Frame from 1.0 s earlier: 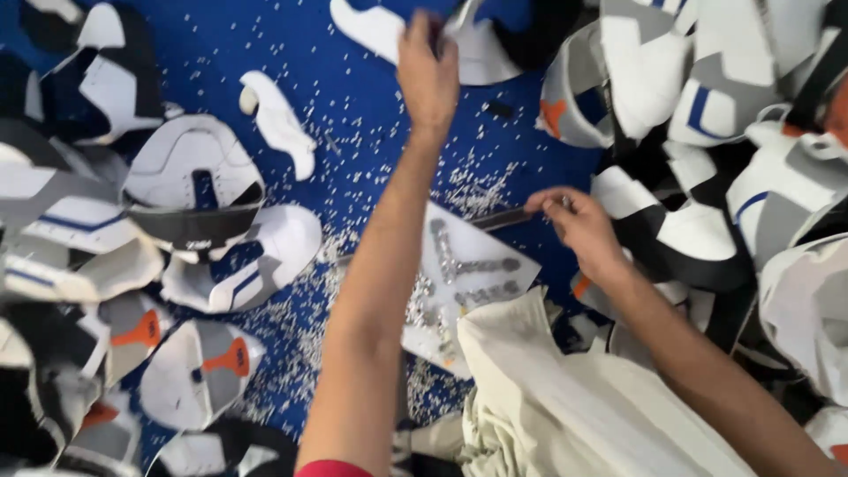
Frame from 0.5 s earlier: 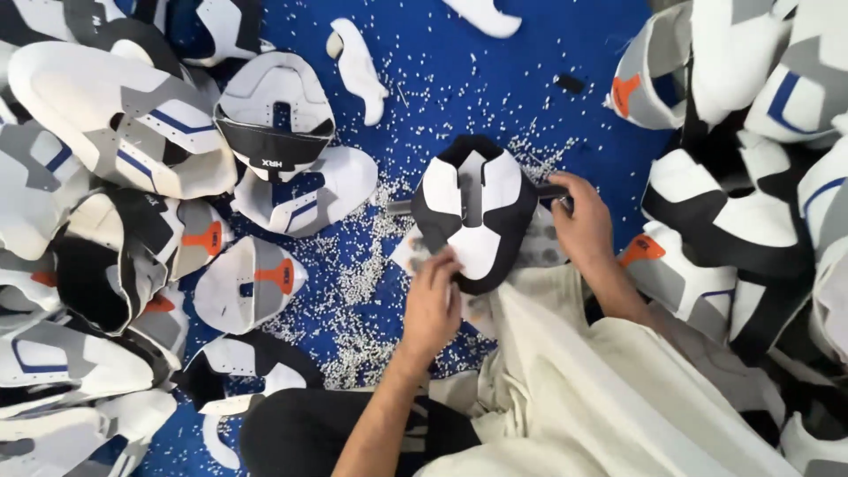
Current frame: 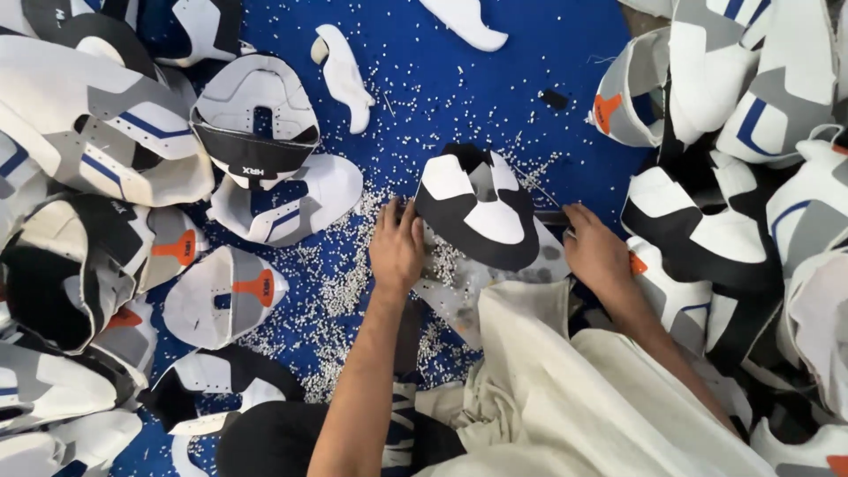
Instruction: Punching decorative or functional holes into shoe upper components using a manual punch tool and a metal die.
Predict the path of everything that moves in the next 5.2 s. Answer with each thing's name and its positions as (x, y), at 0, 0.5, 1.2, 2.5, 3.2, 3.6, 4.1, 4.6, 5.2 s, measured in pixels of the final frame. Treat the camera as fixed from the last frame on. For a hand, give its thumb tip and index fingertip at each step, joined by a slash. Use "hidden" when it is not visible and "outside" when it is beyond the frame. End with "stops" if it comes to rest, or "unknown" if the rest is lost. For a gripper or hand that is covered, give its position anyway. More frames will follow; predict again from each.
black and white shoe upper: (477, 207) (495, 147) (484, 232) (480, 224) stops
flat metal striking bar with wrapped handle: (404, 371) (404, 371) (404, 371) (406, 400) (469, 299) (416, 333) (443, 290) (450, 285) (457, 299)
slim metal hole punch: hidden hidden hidden (495, 227) (499, 218) (502, 213) (503, 215) (506, 213) (509, 182)
left hand: (416, 219)/(410, 199) (460, 164)/(475, 134) (463, 301)/(477, 270) (419, 400)/(419, 378) (467, 350)/(445, 335) (456, 378)/(420, 360) (460, 345)/(435, 336) (464, 345)/(437, 329) (471, 354)/(441, 333)
right hand: (570, 234)/(569, 203) (534, 162)/(512, 121) (517, 298)/(502, 259) (489, 227)/(487, 227) (498, 256)/(472, 238) (495, 212)/(490, 215) (496, 213)/(493, 215) (498, 206)/(497, 214) (505, 175)/(499, 180)

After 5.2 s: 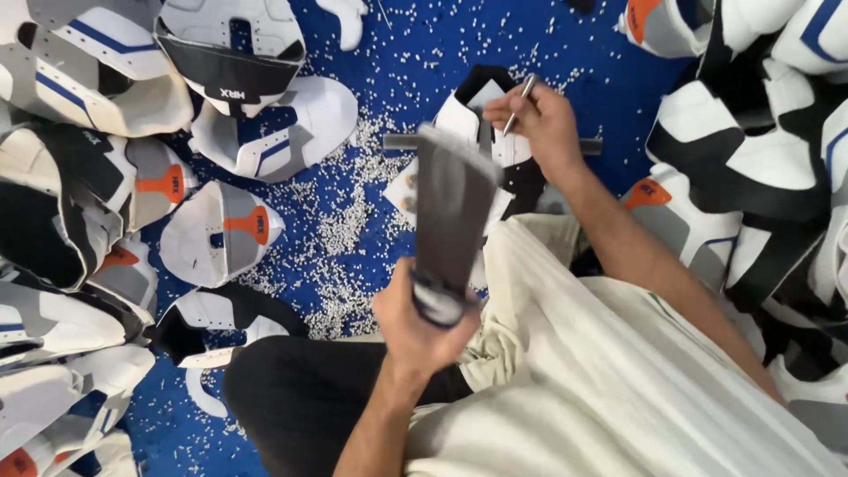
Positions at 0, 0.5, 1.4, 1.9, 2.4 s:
flat metal striking bar with wrapped handle: (450, 228) (433, 216) (386, 270) (440, 237) (297, 451)
slim metal hole punch: (518, 105) (521, 96) (464, 156) (468, 149) (471, 142)
left hand: (470, 292)/(437, 270) (457, 281)/(426, 274) (432, 322)/(401, 316) (451, 296)/(423, 279) (422, 360)/(383, 345)
right hand: (514, 96)/(506, 102) (519, 84)/(508, 93) (459, 161)/(451, 161) (476, 190)/(448, 172) (465, 140)/(455, 147)

